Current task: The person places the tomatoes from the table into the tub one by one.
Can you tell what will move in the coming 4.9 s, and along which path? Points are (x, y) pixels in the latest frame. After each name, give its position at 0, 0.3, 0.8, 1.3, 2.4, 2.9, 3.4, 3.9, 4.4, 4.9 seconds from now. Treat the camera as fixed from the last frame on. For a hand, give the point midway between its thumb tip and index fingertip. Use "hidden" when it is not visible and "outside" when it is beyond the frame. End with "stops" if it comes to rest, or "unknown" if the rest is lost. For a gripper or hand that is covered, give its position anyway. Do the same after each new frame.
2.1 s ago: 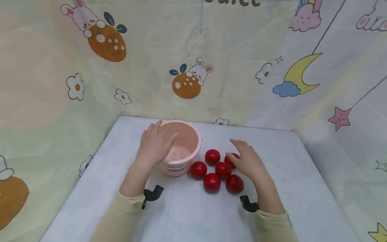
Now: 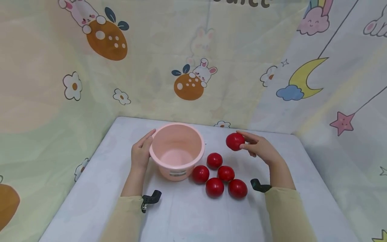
red tomato: (235, 141) (214, 127) (171, 137) (164, 148) (169, 158) stops
right hand: (239, 139) (216, 125) (172, 133) (164, 145) (167, 143) (213, 130) (224, 154) (220, 159) (219, 160) (224, 157)

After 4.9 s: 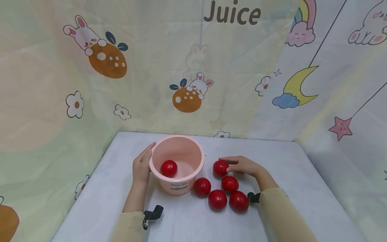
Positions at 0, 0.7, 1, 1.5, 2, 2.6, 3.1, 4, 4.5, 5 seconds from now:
red tomato: (221, 168) (216, 144) (198, 134) (168, 147) (165, 158) (164, 165) (163, 165) (167, 169) stops
right hand: (224, 166) (219, 141) (200, 132) (168, 143) (164, 156) (164, 163) (163, 163) (163, 162) (177, 145) (222, 157)

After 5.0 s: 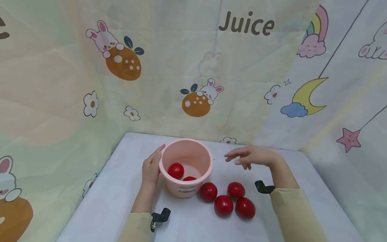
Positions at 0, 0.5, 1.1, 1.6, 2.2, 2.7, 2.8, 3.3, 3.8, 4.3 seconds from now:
red tomato: (236, 190) (236, 190) (236, 190) (236, 190) (236, 189) (237, 184) (237, 182) (237, 166) (230, 150) (207, 140)
right hand: (231, 162) (237, 183) (238, 188) (238, 188) (238, 188) (239, 182) (239, 180) (238, 164) (231, 149) (207, 136)

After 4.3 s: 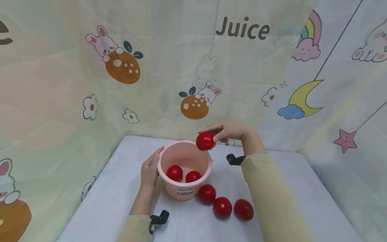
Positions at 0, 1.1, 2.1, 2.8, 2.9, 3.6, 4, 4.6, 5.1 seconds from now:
red tomato: (205, 141) (172, 163) (175, 173) stops
right hand: (205, 138) (170, 161) (171, 166) (184, 145) (195, 143) (244, 191) (244, 203) stops

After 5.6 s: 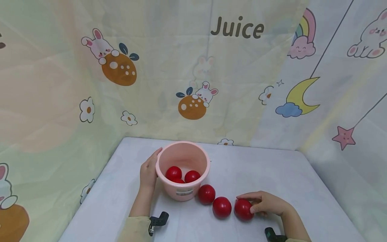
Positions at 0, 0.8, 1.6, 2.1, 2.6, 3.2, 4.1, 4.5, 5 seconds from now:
red tomato: (244, 209) (242, 191) (223, 157) (191, 149) (167, 159) (169, 169) (178, 170) stops
right hand: (244, 205) (243, 188) (224, 154) (191, 143) (166, 156) (168, 167) (167, 162) (175, 149) (212, 149)

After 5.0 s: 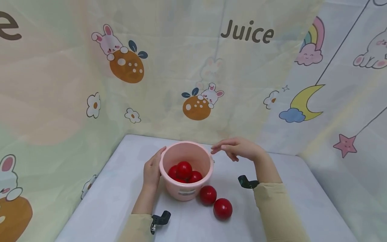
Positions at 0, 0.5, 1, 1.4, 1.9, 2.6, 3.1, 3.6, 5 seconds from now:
red tomato: (223, 208) (223, 208) (223, 208) (224, 208) (225, 209) (226, 209) (232, 195) (229, 172) (183, 151)
right hand: (217, 150) (232, 193) (230, 205) (227, 205) (227, 206) (227, 208) (234, 192) (231, 169) (184, 148)

